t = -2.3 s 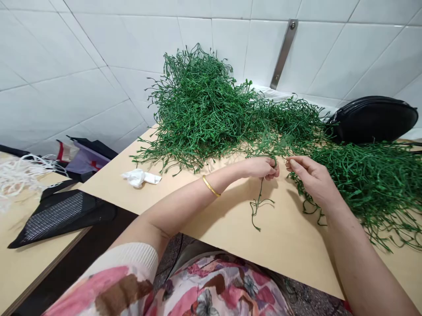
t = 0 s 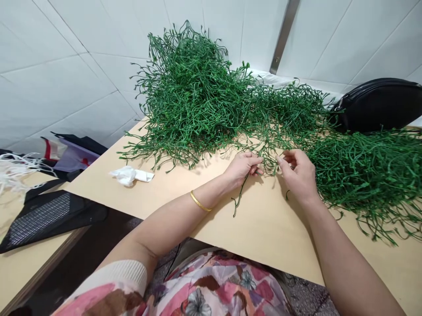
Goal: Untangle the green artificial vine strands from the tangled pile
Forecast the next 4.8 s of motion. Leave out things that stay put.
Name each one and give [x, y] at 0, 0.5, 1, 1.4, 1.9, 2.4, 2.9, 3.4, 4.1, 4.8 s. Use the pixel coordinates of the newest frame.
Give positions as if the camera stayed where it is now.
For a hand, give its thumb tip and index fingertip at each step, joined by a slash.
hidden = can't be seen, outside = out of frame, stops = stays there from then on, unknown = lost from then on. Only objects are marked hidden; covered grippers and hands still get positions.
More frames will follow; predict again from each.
small tangle of green vine strands: [265, 162] [261, 164] [260, 162] [259, 168] [259, 169] [260, 168] [259, 167] [255, 166] [259, 164] [259, 165]
left hand: [264, 160]/[257, 163] [262, 161]/[255, 162] [260, 163]/[252, 161] [260, 166]/[255, 161] [262, 162]/[257, 161] [264, 162]/[253, 160] [265, 163]/[253, 161] [256, 154]/[247, 155] [263, 161]/[255, 164] [259, 164]/[258, 164]
right hand: [281, 158]/[282, 157] [273, 167]/[263, 163] [286, 164]/[278, 155] [269, 169]/[260, 165] [264, 169]/[261, 163] [265, 168]/[265, 168] [264, 167]/[264, 172] [260, 173]/[261, 177] [260, 168]/[258, 164] [259, 176]/[261, 184]

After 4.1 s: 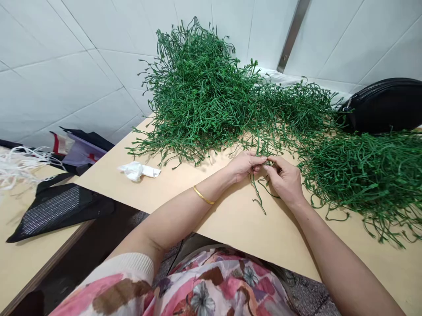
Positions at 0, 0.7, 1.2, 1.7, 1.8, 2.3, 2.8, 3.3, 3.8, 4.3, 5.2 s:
left hand: [269, 159]/[261, 162] [265, 162]/[264, 162] [268, 159]/[259, 161] [266, 156]/[260, 160] [266, 158]/[261, 160] [267, 162]/[259, 161] [267, 159]/[253, 157] [269, 166]/[265, 163] [269, 161]/[263, 164] [267, 149]/[257, 158] [272, 167]/[265, 167]
right hand: [266, 166]/[264, 162] [265, 175]/[266, 182] unknown

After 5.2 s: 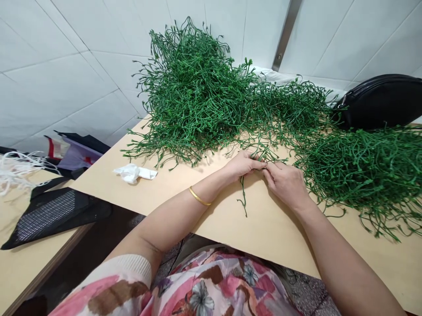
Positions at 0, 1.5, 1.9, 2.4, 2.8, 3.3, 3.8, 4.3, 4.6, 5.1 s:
small tangle of green vine strands: [262, 160] [264, 162] [260, 164] [259, 163] [258, 160] [257, 160] [254, 161] [253, 159] [269, 161] [264, 161]
single green vine strand: hidden hidden hidden hidden [267, 165] [277, 168] hidden hidden hidden hidden
left hand: [269, 166]/[262, 166] [270, 157]/[262, 164] [266, 163]/[262, 161] [263, 162]/[260, 162] [267, 163]/[259, 161] [267, 159]/[262, 163] [254, 136]/[264, 158] [241, 133]/[268, 151] [259, 151]/[264, 156] [267, 157]/[263, 159]
right hand: [265, 170]/[268, 173] [268, 164]/[269, 171] [262, 165]/[261, 169] [260, 171]/[266, 182] [270, 169]/[263, 163] [288, 164]/[278, 158] [397, 137]/[399, 115] [247, 175]/[252, 177] [266, 165]/[267, 173] [264, 174]/[262, 179]

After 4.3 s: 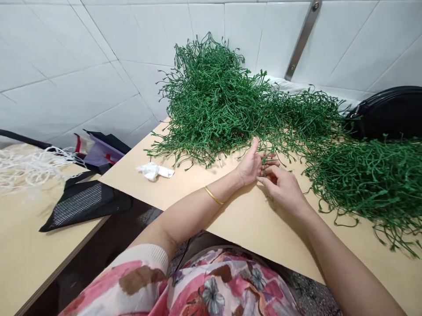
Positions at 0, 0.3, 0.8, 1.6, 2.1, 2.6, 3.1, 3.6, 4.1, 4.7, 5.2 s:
small tangle of green vine strands: [265, 163] [281, 166] [276, 165] [280, 164] [284, 156] [280, 161] [274, 160] [275, 162] [276, 162] [278, 170] [276, 170]
left hand: [254, 138]/[280, 156] [271, 156]/[276, 161] [279, 161]/[275, 164] [288, 172]/[273, 175] [275, 164]/[274, 170] [280, 166]/[278, 165] [274, 162]/[268, 163] [275, 163]/[269, 163] [276, 165]/[268, 163] [278, 173]/[271, 171] [278, 172]/[268, 169]
right hand: [258, 178]/[263, 180] [278, 169]/[278, 177] [275, 178]/[273, 183] [285, 165]/[283, 170] [294, 161]/[290, 163] [287, 164]/[282, 161] [283, 168]/[275, 162] [279, 169]/[279, 175] [282, 169]/[280, 176] [286, 169]/[279, 168] [281, 174]/[276, 169]

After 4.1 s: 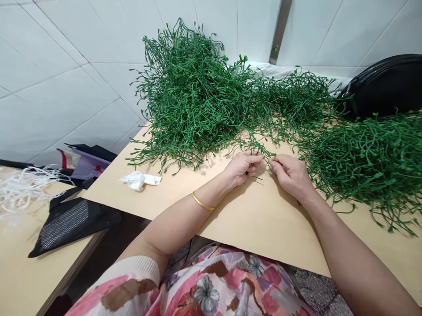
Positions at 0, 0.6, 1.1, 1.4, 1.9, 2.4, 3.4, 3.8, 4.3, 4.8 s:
small tangle of green vine strands: [266, 156] [268, 165] [266, 164] [264, 163] [263, 162] [262, 166] [268, 168] [260, 161] [263, 161] [269, 163]
left hand: [266, 159]/[257, 159] [268, 168]/[261, 166] [268, 166]/[258, 164] [267, 171]/[260, 167] [262, 172]/[262, 167] unknown
right hand: [272, 163]/[271, 170] [276, 163]/[269, 162] [272, 168]/[266, 163] [269, 171]/[272, 172] [268, 170]/[269, 174] [268, 172]/[275, 185] [270, 174]/[278, 184] [308, 152]/[302, 167] [267, 159]/[269, 164] [263, 164]/[270, 167]

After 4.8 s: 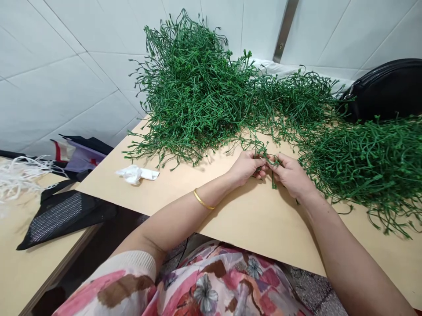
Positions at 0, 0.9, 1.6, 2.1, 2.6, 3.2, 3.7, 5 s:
small tangle of green vine strands: [269, 162] [274, 167] [278, 165] [256, 158] [260, 160] [275, 164] [274, 167] [270, 174]
single green vine strand: hidden hidden [294, 161] outside hidden hidden hidden hidden
left hand: [268, 163]/[269, 161] [275, 159]/[276, 160] [278, 158]/[276, 150] [264, 159]/[260, 159] [269, 161]/[262, 161] [271, 155]/[271, 163] [270, 168]/[267, 162] [270, 164]/[262, 167]
right hand: [264, 162]/[270, 166] [288, 167]/[290, 175] [293, 162]/[297, 170] [367, 145]/[367, 136] unknown

